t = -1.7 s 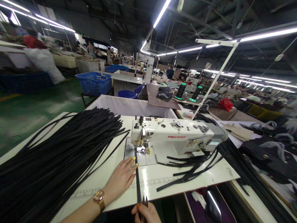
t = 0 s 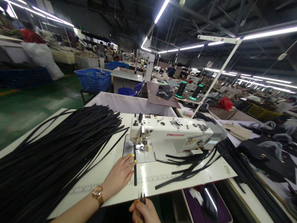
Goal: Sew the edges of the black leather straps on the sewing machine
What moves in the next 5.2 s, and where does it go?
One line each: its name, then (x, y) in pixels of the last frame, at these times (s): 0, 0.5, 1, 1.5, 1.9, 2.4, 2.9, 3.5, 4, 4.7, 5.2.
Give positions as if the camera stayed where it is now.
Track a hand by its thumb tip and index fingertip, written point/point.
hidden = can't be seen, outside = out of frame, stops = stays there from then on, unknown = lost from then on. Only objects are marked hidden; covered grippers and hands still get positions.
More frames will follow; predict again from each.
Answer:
metal thread snips: (142, 200) (154, 202) (159, 202) (156, 203) (169, 185) (151, 176) (130, 165) (137, 157) (137, 157) (140, 157) (137, 161)
black leather strap: (135, 158) (134, 151) (135, 116) (134, 116) (134, 116) (134, 116) (134, 116) (134, 116) (134, 116) (134, 116) hidden
black leather strap: (177, 178) (177, 178) (177, 178) (177, 178) (176, 178) (171, 182) (128, 169) (133, 176) (132, 177) (134, 165) (134, 161)
left hand: (132, 170)/(137, 162) (132, 170)/(136, 161) (132, 163)/(136, 155) (132, 162)/(137, 154) (132, 163)/(136, 154) (129, 166)/(133, 160) (123, 158)/(128, 155) (129, 161)/(134, 154) (129, 160)/(135, 154) (131, 160)/(137, 152) unknown
right hand: (137, 198)/(130, 210) (147, 198)/(142, 210) (151, 200)/(146, 210) (149, 198)/(144, 210) (172, 187)/(166, 176) (178, 184)/(171, 180) (129, 172)/(124, 164) (135, 159)/(131, 159) (134, 158)/(131, 157) (135, 158)/(134, 154) unknown

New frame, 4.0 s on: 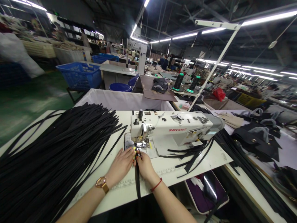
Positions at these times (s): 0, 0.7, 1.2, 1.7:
metal thread snips: (140, 155) (143, 155) (140, 160) (137, 166)
black leather strap: (137, 177) (138, 164) (138, 160) (139, 157)

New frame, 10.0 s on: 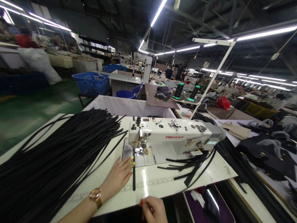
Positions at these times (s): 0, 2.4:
metal thread snips: (149, 208) (147, 182)
black leather strap: (134, 167) (128, 141)
left hand: (131, 172)/(136, 164) (131, 150)/(128, 151)
right hand: (144, 197)/(141, 209) (148, 181)/(147, 184)

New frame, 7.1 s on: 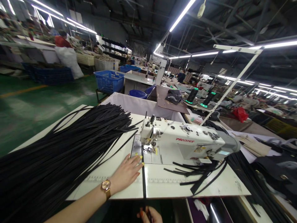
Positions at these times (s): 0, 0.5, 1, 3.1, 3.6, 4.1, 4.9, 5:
metal thread snips: hidden hidden hidden hidden hidden (154, 209) (146, 170) (146, 171)
black leather strap: (144, 180) (144, 187) (140, 174) (142, 156) (146, 118) stops
black leather strap: hidden hidden (202, 189) hidden hidden (144, 189) (142, 176) (142, 177)
left hand: (139, 172)/(144, 165) (139, 172)/(144, 165) (136, 175)/(141, 166) (139, 168)/(144, 161) (140, 162)/(144, 155) (139, 161)/(143, 155) stops

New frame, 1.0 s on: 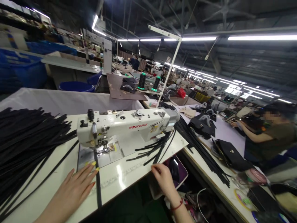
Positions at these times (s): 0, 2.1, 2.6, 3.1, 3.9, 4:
metal thread snips: hidden hidden hidden (113, 206) (100, 174) (100, 174)
black leather strap: (98, 180) (95, 161) (90, 115) stops
black leather strap: (158, 158) hidden hidden (98, 196) (96, 183) (97, 183)
left hand: (92, 184)/(98, 171) (92, 175)/(97, 165) (92, 169)/(98, 158) (90, 169)/(96, 159) stops

